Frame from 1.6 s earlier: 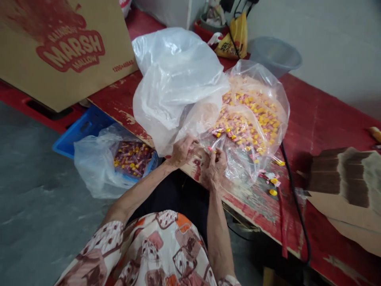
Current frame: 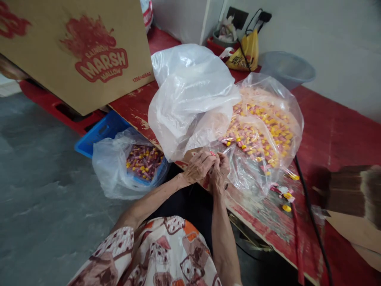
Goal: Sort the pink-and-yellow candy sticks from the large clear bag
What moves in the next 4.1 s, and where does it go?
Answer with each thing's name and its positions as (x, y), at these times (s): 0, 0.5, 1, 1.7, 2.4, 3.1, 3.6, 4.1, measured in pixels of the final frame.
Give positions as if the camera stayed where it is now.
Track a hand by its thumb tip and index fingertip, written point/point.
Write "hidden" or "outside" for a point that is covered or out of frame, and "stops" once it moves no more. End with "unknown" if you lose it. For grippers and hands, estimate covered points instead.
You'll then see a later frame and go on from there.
white translucent plastic bag: (192, 98) (192, 98) (192, 98) (194, 96) (201, 103) stops
pink-and-yellow candy stick: (213, 154) (210, 155) (212, 154) (214, 154) (213, 156) (213, 163) hidden hidden
left hand: (210, 162)/(215, 159) (208, 163)/(211, 162) (157, 157)/(160, 154) (179, 134)/(181, 133) (204, 146)/(199, 144) (210, 160)/(210, 160) (214, 164)/(216, 166) (214, 163)/(214, 163)
right hand: (219, 155)/(215, 154) (215, 155)/(213, 154) (215, 155)/(213, 154) (218, 156)/(213, 154) (217, 155)/(213, 152) (223, 161)/(219, 156) stops

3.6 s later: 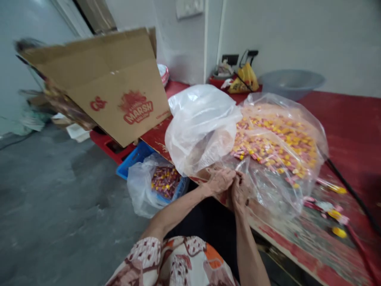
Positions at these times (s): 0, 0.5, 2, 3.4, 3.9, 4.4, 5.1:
white translucent plastic bag: (201, 129) (201, 129) (201, 129) (201, 129) (207, 122) (199, 124) (200, 124)
pink-and-yellow candy stick: hidden hidden hidden (238, 162) (230, 165) (234, 163) (233, 162)
left hand: (230, 179)/(233, 180) (230, 177)/(230, 178) (235, 182)/(238, 180) (231, 182)/(236, 182) (207, 141)/(208, 141) (213, 138)/(209, 135) (220, 145)/(216, 141)
right hand: (236, 174)/(232, 172) (237, 174)/(231, 172) (245, 178)/(239, 174) (238, 164)/(237, 162) (233, 166)/(230, 167) (235, 166)/(231, 165) (237, 163)/(230, 164)

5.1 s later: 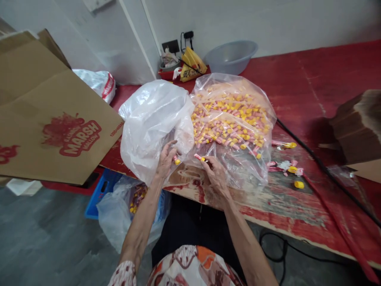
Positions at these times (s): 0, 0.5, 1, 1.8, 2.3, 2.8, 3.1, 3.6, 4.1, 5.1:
pink-and-yellow candy stick: (200, 158) (196, 162) (206, 157) (208, 156) (205, 157) hidden hidden hidden hidden hidden
pink-and-yellow candy stick: (177, 160) (184, 171) (190, 164) hidden hidden hidden hidden hidden hidden hidden
left hand: (179, 147)/(177, 142) (188, 159)/(186, 157) (191, 153)/(191, 150) (202, 137)/(201, 131) (193, 158)/(195, 154) (199, 163)/(198, 164) (194, 159)/(195, 160) (203, 166)/(202, 166) (205, 170)/(204, 171) (202, 168)/(203, 169)
right hand: (202, 158)/(199, 160) (199, 163)/(196, 165) (211, 157)/(207, 158) (210, 157)/(208, 159) (209, 156)/(205, 157) (217, 160)/(211, 155) (217, 160)/(212, 156) (215, 161)/(210, 158) (220, 143)/(215, 139) (213, 157)/(212, 158)

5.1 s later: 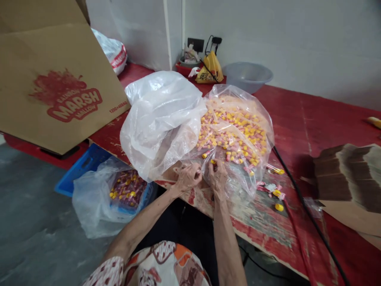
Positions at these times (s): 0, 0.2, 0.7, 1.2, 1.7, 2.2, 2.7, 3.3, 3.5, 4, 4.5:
white translucent plastic bag: (163, 122) (163, 122) (163, 122) (163, 122) (161, 113) (163, 118) (165, 120) (169, 118) stops
pink-and-yellow candy stick: (213, 162) (215, 163) (217, 162) (217, 163) (215, 162) (215, 161) (224, 161) (219, 161) (217, 161) (205, 161) (201, 165)
left hand: (197, 171)/(198, 171) (203, 170)/(204, 170) (202, 164)/(203, 163) (183, 142)/(186, 140) (170, 124)/(169, 122) (171, 138)/(172, 135) (176, 137)/(172, 136) (195, 155)/(194, 145) (203, 155)/(197, 147) (203, 161)/(195, 158) (190, 171)/(191, 170)
right hand: (212, 163)/(210, 163) (214, 163)/(212, 162) (217, 161)/(214, 162) (216, 162)/(214, 162) (214, 160)/(211, 161) (215, 161)/(212, 160) (220, 161)/(217, 160) (219, 161)/(216, 163) (221, 159)/(217, 162) (211, 159)/(206, 163) (218, 162)/(212, 161)

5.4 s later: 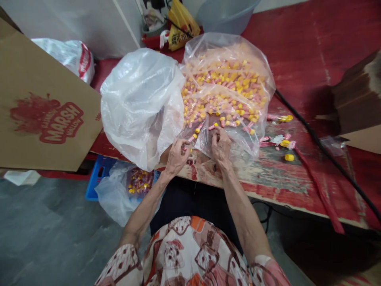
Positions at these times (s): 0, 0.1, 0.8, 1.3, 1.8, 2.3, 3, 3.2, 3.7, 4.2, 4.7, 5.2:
pink-and-yellow candy stick: (214, 126) (214, 126) (218, 127) (202, 133) stops
left hand: (187, 148)/(189, 145) (186, 150)/(189, 145) (184, 143)/(186, 144) (188, 148)/(189, 142) (193, 150)/(192, 141) (190, 151)/(188, 147) (189, 156)/(198, 146) (193, 159)/(201, 146) (196, 155)/(202, 145) (198, 156)/(205, 148) (200, 155)/(207, 148) (195, 159)/(202, 151)
right hand: (215, 133)/(211, 129) (217, 133)/(213, 127) (221, 126)/(219, 129) (206, 132)/(204, 136) (206, 132)/(203, 136) (207, 132)/(204, 135) (206, 132)/(204, 135) (207, 132)/(204, 135) (207, 133)/(204, 136) (208, 133)/(208, 135) stops

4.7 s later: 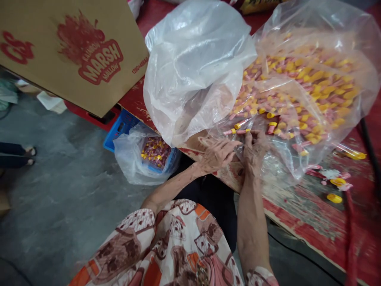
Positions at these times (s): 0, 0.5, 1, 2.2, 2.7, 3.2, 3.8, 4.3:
left hand: (230, 152)/(241, 148) (220, 152)/(232, 148) (222, 147)/(229, 134) (221, 142)/(222, 141) (218, 149)/(218, 142) (220, 149)/(220, 142) (224, 149)/(221, 150) (210, 149)/(209, 148)

